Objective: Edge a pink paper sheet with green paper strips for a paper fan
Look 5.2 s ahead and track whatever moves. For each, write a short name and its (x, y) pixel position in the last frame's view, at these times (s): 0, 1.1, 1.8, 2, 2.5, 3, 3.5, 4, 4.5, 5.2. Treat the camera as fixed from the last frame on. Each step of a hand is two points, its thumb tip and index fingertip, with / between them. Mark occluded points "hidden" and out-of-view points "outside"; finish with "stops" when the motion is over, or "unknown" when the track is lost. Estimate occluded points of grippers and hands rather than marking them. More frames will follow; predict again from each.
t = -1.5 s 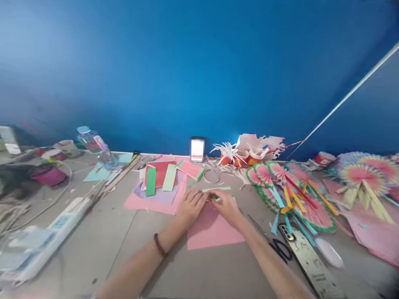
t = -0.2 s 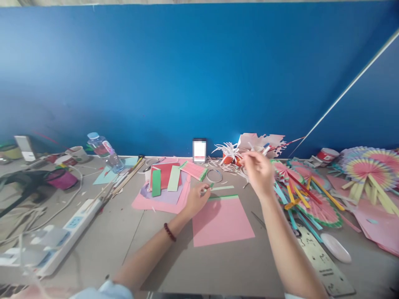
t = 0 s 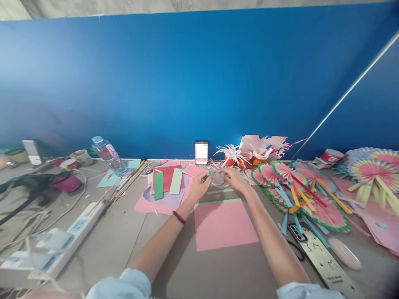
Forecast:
green paper strip: (210, 174) (205, 176) (205, 173) (202, 171) (200, 169) (200, 169) (200, 170) (197, 170) (194, 171) (199, 171)
thin roll of double-sided tape: (218, 179) (212, 176) (213, 181) (212, 184) (208, 187) stops
left hand: (211, 178)/(211, 182) (207, 178)/(209, 179) (207, 175)/(207, 178) (204, 173)/(204, 176) (203, 171)/(202, 173) (201, 171)/(202, 173) (200, 173)/(202, 174) (199, 171)/(201, 172) (198, 170)/(198, 171) (203, 171)/(202, 175)
right hand: (226, 175)/(218, 172) (213, 181)/(210, 175) (215, 176)/(214, 170) (215, 179)/(213, 177) (212, 182)/(209, 180) (209, 186)/(206, 183) (211, 188)/(209, 185) (210, 187)/(205, 181) (210, 184)/(208, 181) (209, 184)/(207, 170)

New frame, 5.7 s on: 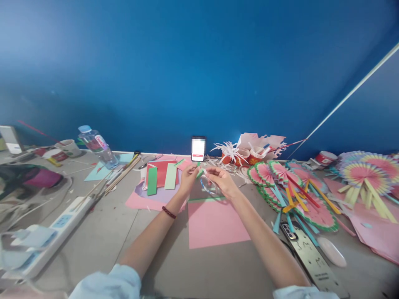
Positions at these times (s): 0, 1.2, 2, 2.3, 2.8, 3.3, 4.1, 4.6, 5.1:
green paper strip: (198, 165) (205, 166) (206, 169) stops
left hand: (200, 167)/(199, 168) (209, 171)/(208, 171) (210, 172)/(210, 173) stops
right hand: (206, 175)/(205, 171) (209, 170)/(213, 167) stops

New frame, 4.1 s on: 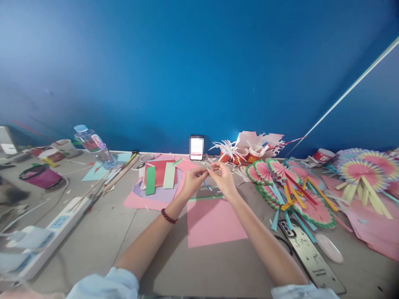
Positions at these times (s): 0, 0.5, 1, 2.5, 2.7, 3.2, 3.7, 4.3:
left hand: (210, 172)/(210, 173) (210, 172)/(211, 173) (208, 170)/(210, 174) (205, 166)/(205, 171) stops

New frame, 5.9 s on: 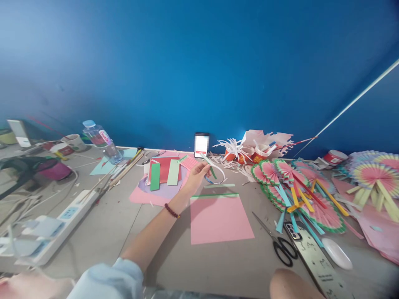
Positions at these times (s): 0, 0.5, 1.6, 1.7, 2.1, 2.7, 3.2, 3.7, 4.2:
green paper strip: (212, 170) (211, 169) (208, 162) stops

